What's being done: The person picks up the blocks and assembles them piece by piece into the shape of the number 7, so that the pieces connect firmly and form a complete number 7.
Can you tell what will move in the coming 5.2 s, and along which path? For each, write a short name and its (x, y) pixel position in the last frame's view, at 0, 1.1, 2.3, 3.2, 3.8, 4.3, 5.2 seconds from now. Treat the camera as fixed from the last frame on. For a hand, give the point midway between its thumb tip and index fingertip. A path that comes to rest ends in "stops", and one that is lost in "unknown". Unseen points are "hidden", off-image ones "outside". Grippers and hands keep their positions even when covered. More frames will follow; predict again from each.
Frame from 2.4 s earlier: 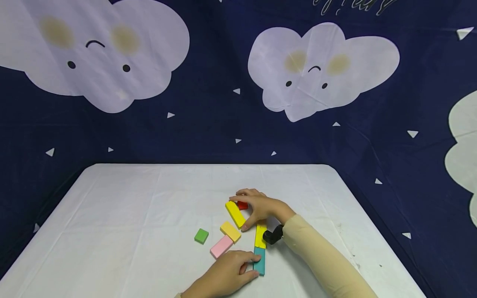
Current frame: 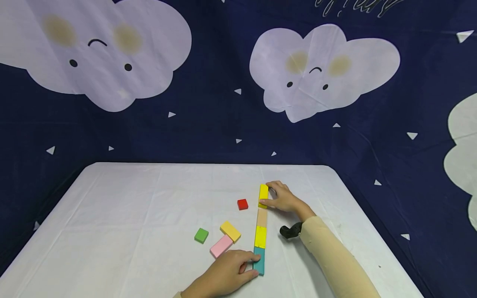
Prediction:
small red square block: (242, 204) (242, 204) (242, 204) (242, 203) (249, 187) (252, 182) (254, 182)
right hand: (263, 194) (262, 198) (247, 198) (242, 205) (249, 188) (251, 182) (252, 182)

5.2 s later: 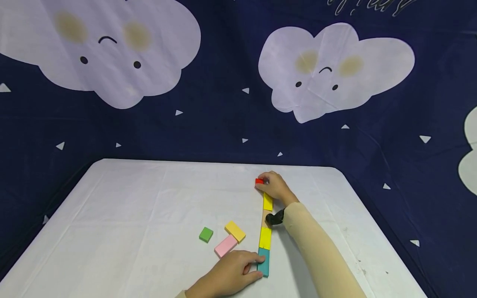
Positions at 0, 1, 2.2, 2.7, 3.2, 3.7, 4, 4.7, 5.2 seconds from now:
right hand: (257, 182) (260, 183) (263, 185) (264, 184) (253, 192) (242, 214) (237, 223) (236, 229) (238, 228)

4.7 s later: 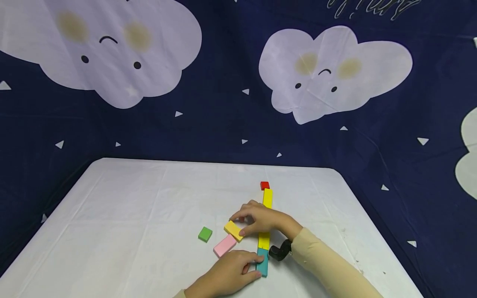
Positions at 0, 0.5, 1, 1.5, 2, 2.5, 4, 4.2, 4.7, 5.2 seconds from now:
orange-yellow rectangular block: (234, 231) (236, 227) (236, 225) (238, 221) (241, 204) (247, 190) (253, 185) stops
right hand: (235, 229) (237, 228) (236, 227) (238, 223) (242, 206) (247, 190) (256, 186) (256, 186) (251, 187) (238, 212)

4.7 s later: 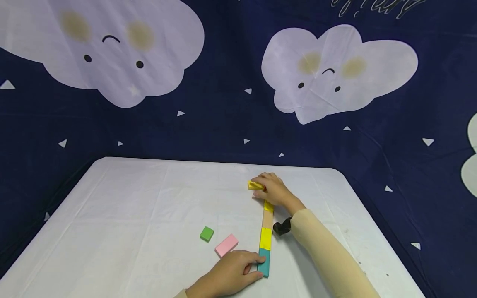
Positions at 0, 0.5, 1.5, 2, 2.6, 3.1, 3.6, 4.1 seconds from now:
pink rectangular block: (227, 245) (227, 245) (227, 245) (226, 245) (226, 244) (232, 229) (230, 230) (234, 226)
right hand: (252, 187) (240, 212) (232, 238) (233, 240) (233, 242) (240, 231) (231, 232) (233, 228)

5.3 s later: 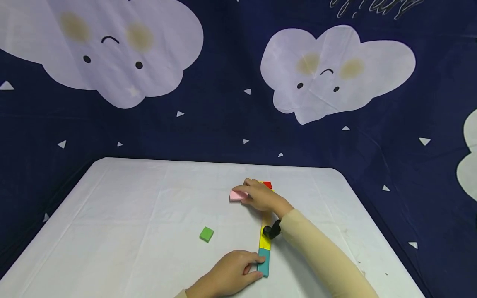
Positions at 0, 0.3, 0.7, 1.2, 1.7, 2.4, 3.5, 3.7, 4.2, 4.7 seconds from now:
pink rectangular block: (238, 195) (239, 192) (238, 188) (238, 187) stops
right hand: (237, 197) (238, 193) (238, 188) (238, 186) (240, 187) (241, 186) (224, 199) (214, 209) (206, 225) (204, 228)

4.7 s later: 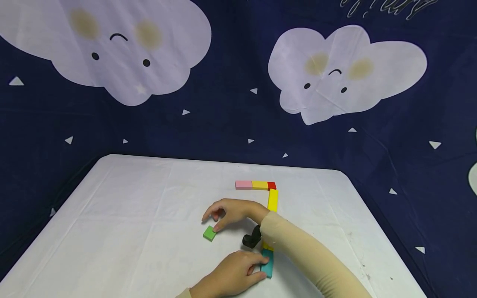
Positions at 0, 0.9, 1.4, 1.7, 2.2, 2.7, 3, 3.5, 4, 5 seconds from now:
small green square block: (210, 233) (209, 228) (215, 198) (222, 189) (225, 185) (230, 184) stops
right hand: (208, 228) (211, 229) (217, 200) (224, 189) (227, 186) (231, 186) (232, 186) (233, 185) stops

